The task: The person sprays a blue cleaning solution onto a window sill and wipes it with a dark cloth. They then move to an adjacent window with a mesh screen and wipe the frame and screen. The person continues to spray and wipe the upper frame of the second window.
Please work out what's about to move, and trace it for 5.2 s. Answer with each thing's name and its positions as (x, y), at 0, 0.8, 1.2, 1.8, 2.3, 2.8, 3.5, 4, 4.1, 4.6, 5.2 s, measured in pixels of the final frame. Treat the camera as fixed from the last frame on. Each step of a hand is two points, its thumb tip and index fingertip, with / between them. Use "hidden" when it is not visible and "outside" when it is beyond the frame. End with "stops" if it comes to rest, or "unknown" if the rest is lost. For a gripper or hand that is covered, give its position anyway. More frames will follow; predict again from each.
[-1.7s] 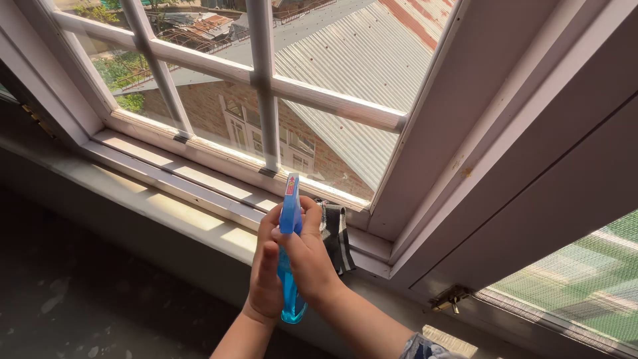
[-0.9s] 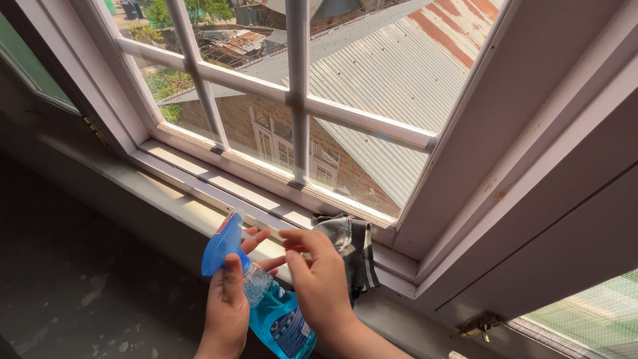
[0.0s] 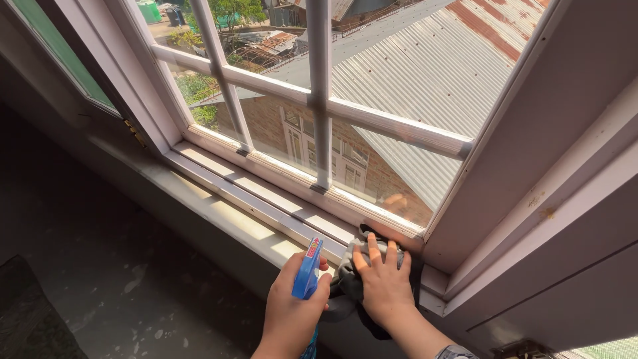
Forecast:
blue spray bottle: (307, 294) (307, 278) (316, 274) (326, 273) (341, 272) (355, 279) (304, 271) (281, 274) (285, 274) (337, 285) (330, 277)
dark cloth with gray stripes: (371, 279) (378, 274) (380, 277) (390, 263) (393, 277) (409, 298) (393, 295) (380, 284) (380, 283) (402, 291) (392, 260)
left hand: (327, 277)/(329, 269) (328, 262)/(331, 251) (338, 261)/(340, 250) (348, 258)/(347, 243) (362, 267)/(365, 265) (367, 271)/(360, 274) (312, 239)/(317, 239) (277, 238)/(279, 233) (290, 235)/(292, 242) (355, 276)/(355, 275) (349, 265)/(352, 260)
right hand: (372, 281)/(357, 249) (356, 273)/(371, 230) (378, 260)/(363, 241) (368, 276)/(358, 250) (389, 290)/(378, 273) (405, 316)/(398, 291) (391, 317)/(381, 277) (378, 308)/(369, 267) (381, 310)/(369, 267) (396, 312)/(396, 273) (358, 265)/(379, 236)

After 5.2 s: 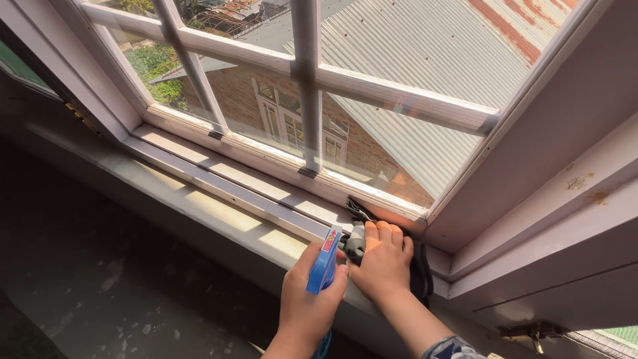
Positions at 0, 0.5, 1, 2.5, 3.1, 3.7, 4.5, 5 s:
blue spray bottle: (322, 286) (308, 300) (293, 300) (274, 302) (233, 287) (209, 269) (181, 256) (156, 223)
dark cloth with gray stripes: (385, 249) (409, 267) (358, 239) (400, 268) (313, 225) (369, 255) (352, 238) (285, 217)
left hand: (343, 269)/(345, 262) (330, 270)/(327, 270) (313, 276)/(311, 273) (287, 271)/(290, 269) (253, 260)/(254, 259) (226, 240)/(228, 240) (201, 228)/(201, 229) (181, 197)/(180, 206)
right hand: (349, 259)/(369, 225) (383, 284)/(397, 246) (331, 251)/(341, 221) (381, 283)/(395, 247) (294, 241)/(298, 209) (352, 261)/(363, 239) (338, 250)/(344, 223) (260, 222)/(275, 197)

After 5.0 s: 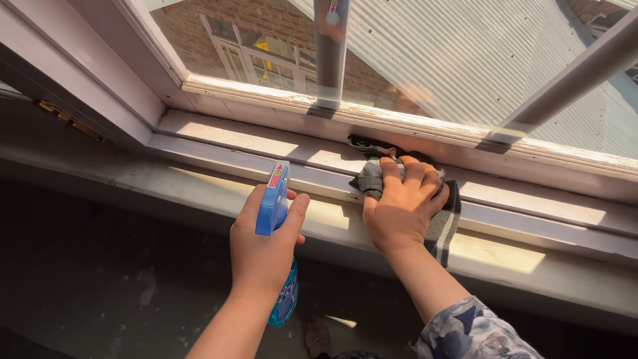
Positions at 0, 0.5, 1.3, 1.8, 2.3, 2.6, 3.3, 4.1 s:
blue spray bottle: (277, 241) (245, 227) (191, 204) (84, 159) (31, 152) (30, 150) (15, 141) outside
dark cloth with gray stripes: (404, 189) (381, 181) (321, 171) (230, 157) (274, 164) (152, 140) (167, 136) (178, 142)
left hand: (302, 196)/(299, 209) (274, 205)/(263, 217) (215, 180)/(215, 188) (115, 140)/(115, 146) (60, 135)/(62, 140) (60, 135)/(59, 136) (41, 123)/(45, 128) (23, 140)/outside
right hand: (368, 200)/(384, 165) (361, 206)/(364, 166) (292, 185)/(308, 146) (216, 175)/(215, 136) (257, 165)/(275, 142) (115, 147)/(129, 113) (145, 140)/(159, 111) (182, 118)/(206, 114)

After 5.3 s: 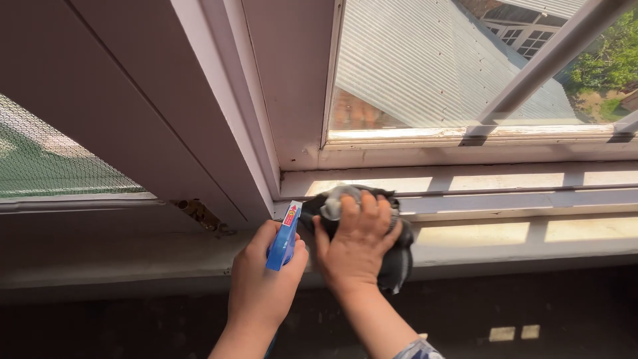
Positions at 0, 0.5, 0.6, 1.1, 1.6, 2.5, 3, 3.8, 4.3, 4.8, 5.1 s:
blue spray bottle: (278, 264) (250, 262) (246, 264) (254, 265) (252, 256) (262, 260) (266, 265) (259, 264) (259, 262) (271, 261) (268, 263)
dark cloth with gray stripes: (357, 226) (387, 231) (403, 229) (314, 229) (413, 237) (387, 222) (395, 214) (392, 235) (320, 234) (489, 204) (367, 210)
left hand: (298, 246)/(297, 249) (267, 247)/(271, 252) (265, 248)/(267, 253) (272, 250)/(270, 256) (272, 242)/(274, 246) (279, 248)/(274, 255) (277, 258)/(274, 269) (272, 254)/(276, 259) (276, 250)/(281, 249) (287, 251)/(286, 254) (283, 255)/(288, 249)
right hand: (317, 220)/(346, 200) (374, 231)/(365, 208) (396, 227)/(391, 209) (290, 225)/(285, 221) (418, 228)/(428, 210) (372, 237)/(365, 211) (383, 222)/(380, 199) (376, 239)/(375, 215) (289, 234)/(288, 225) (475, 192)/(515, 183) (331, 216)/(337, 183)

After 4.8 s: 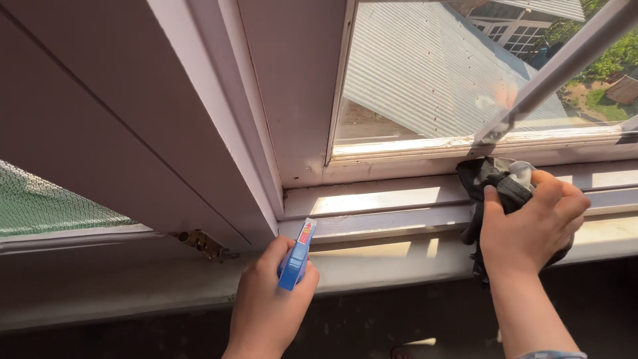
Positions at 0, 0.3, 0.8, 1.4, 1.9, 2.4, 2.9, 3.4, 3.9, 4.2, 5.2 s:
blue spray bottle: (289, 281) (285, 284) (335, 268) (389, 269) (420, 254) (471, 257) (544, 258) (594, 261) (626, 250) (634, 242) outside
dark cloth with gray stripes: (508, 204) (381, 218) (398, 217) (439, 214) (493, 209) (563, 207) (548, 217) (617, 216) (633, 209) outside outside
left hand: (305, 269)/(303, 272) (301, 274)/(305, 267) (355, 259)/(358, 253) (411, 261)/(412, 258) (439, 246)/(439, 248) (488, 249)/(487, 255) (559, 248)/(559, 249) (609, 249)/(605, 249) outside/(635, 239) outside outside
right hand: (492, 193)/(534, 181) (343, 226)/(347, 191) (371, 237)/(363, 205) (406, 226)/(418, 191) (475, 220)/(479, 189) (537, 201)/(555, 187) (534, 227)/(530, 201) (589, 208)/(603, 196) (616, 225)/(621, 195) outside outside

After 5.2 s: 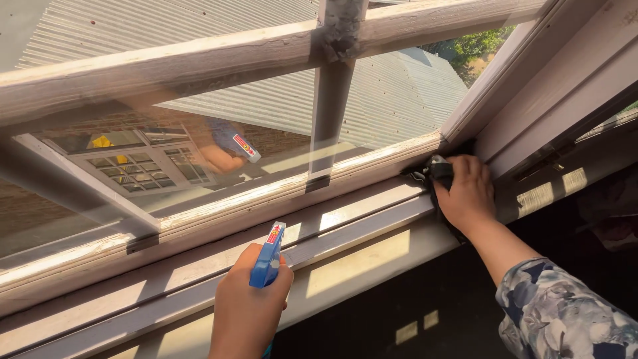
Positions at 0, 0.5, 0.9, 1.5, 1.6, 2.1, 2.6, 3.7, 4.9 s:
blue spray bottle: (264, 282) (329, 256) (329, 249) (359, 230) (355, 229) (344, 250) (327, 260) (401, 229) outside
dark cloth with gray stripes: (449, 184) (366, 222) (463, 172) (390, 200) (423, 179) (393, 199) (450, 175) (452, 170) outside
left hand: (282, 269)/(283, 278) (349, 243)/(340, 251) (350, 234)/(347, 242) (377, 222)/(375, 226) (372, 218)/(369, 227) (363, 236)/(356, 243) (346, 246)/(343, 251) (425, 213)/(421, 218) outside
right hand: (435, 183)/(447, 164) (334, 236)/(332, 220) (445, 174)/(457, 156) (375, 232)/(365, 194) (418, 196)/(420, 165) (377, 216)/(383, 181) (432, 179)/(449, 158) (436, 175)/(449, 150) outside

